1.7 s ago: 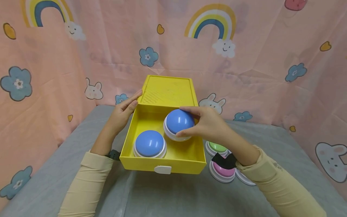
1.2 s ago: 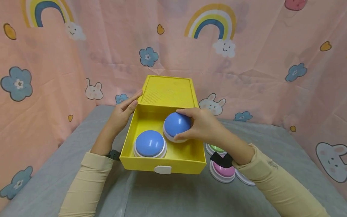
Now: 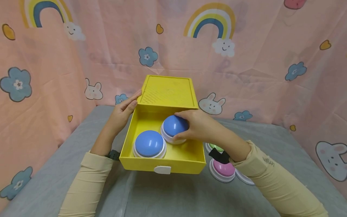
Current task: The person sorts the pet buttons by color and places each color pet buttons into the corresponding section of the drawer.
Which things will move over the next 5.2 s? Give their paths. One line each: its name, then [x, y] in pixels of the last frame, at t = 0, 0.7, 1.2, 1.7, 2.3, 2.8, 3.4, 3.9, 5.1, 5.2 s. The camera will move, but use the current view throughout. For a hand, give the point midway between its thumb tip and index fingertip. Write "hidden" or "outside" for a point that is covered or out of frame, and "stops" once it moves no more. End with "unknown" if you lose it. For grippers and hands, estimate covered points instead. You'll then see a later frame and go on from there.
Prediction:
yellow drawer with white handle: [164, 142] [164, 142] [164, 142] [164, 142] [164, 142] [164, 140] [164, 137] [165, 132] [165, 126] [165, 125]
right hand: [178, 127] [189, 154] [180, 193] [169, 189] [168, 174] [168, 169] [167, 161] [168, 152] [169, 139] [169, 137]

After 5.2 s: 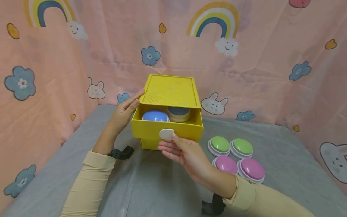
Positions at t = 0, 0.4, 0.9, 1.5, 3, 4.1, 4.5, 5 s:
yellow drawer with white handle: [168, 125] [168, 122] [169, 120] [168, 118] [169, 116] stops
right hand: [171, 136] [173, 131] [173, 128] [173, 124] [173, 121] [174, 119] [175, 121] [177, 131]

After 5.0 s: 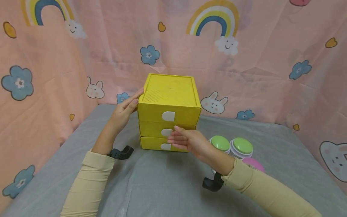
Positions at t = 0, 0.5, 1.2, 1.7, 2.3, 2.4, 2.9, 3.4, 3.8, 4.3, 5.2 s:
yellow drawer with white handle: [168, 130] [168, 130] [167, 130] [167, 130] [167, 134] [167, 134] [167, 137] [167, 139] [167, 142] [166, 145] [165, 151]
right hand: [177, 131] [177, 135] [174, 132] [174, 132] [174, 137] [174, 139] [173, 143] [173, 149] [173, 154] [171, 161] [170, 173]

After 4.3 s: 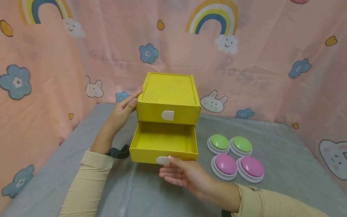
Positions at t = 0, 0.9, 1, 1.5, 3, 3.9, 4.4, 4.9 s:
yellow drawer with white handle: [165, 145] [164, 150] [164, 151] [164, 153] stops
right hand: [171, 160] [169, 172] [169, 174] [169, 178] [170, 189] [223, 136] [229, 132] [227, 138]

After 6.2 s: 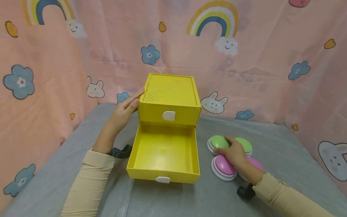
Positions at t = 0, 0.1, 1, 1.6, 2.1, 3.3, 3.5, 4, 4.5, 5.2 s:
green pet button: [219, 144] [218, 144] [220, 136] [197, 137] [167, 145] [150, 155] stops
right hand: [224, 142] [224, 142] [227, 132] [204, 133] [173, 142] [155, 151] [155, 151] [163, 147] [205, 136] [248, 130]

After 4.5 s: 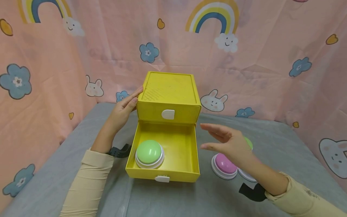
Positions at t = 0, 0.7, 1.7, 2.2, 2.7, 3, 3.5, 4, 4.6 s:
green pet button: [247, 143] [247, 143] [247, 143] [242, 144] [240, 137] [231, 136] [217, 135] [201, 136] [181, 139]
right hand: [205, 134] [248, 128] [248, 141] [247, 143] [246, 134] [238, 132] [225, 133] [210, 132] [190, 134]

